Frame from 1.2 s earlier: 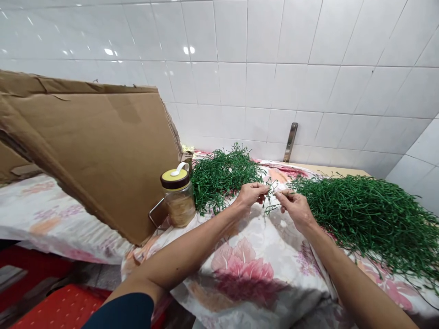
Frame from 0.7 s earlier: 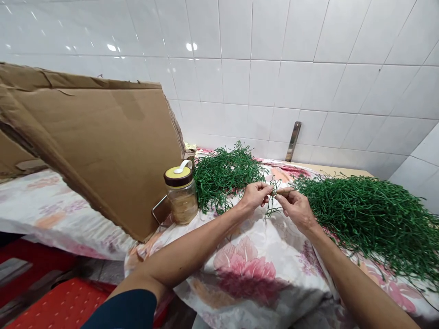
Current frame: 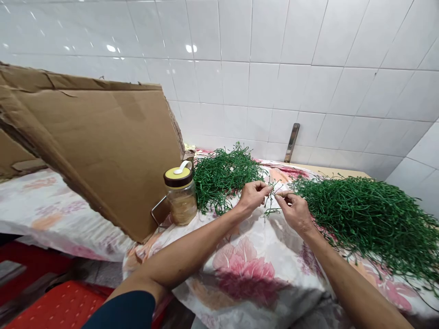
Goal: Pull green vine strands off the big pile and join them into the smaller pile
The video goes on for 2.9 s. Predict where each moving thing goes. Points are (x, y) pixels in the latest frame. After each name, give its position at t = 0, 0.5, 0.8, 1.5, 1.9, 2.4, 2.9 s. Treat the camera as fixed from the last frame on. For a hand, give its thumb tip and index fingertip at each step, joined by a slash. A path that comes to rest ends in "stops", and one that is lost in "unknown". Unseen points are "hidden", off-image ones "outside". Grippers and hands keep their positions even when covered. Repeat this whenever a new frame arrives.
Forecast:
small green vine strand: (272, 199) (272, 199) (276, 190) (273, 195) (275, 195) stops
left hand: (274, 187)/(269, 193) (277, 190)/(270, 195) (274, 194)/(273, 198) (277, 190)/(273, 196) (277, 194)/(275, 197) (275, 196)/(276, 197) (274, 197)/(276, 199)
right hand: (277, 196)/(276, 198) (276, 196)/(274, 198) (275, 199)/(275, 206) (278, 192)/(276, 200) (277, 197)/(278, 201) (276, 201)/(280, 203) (273, 203)/(275, 209)

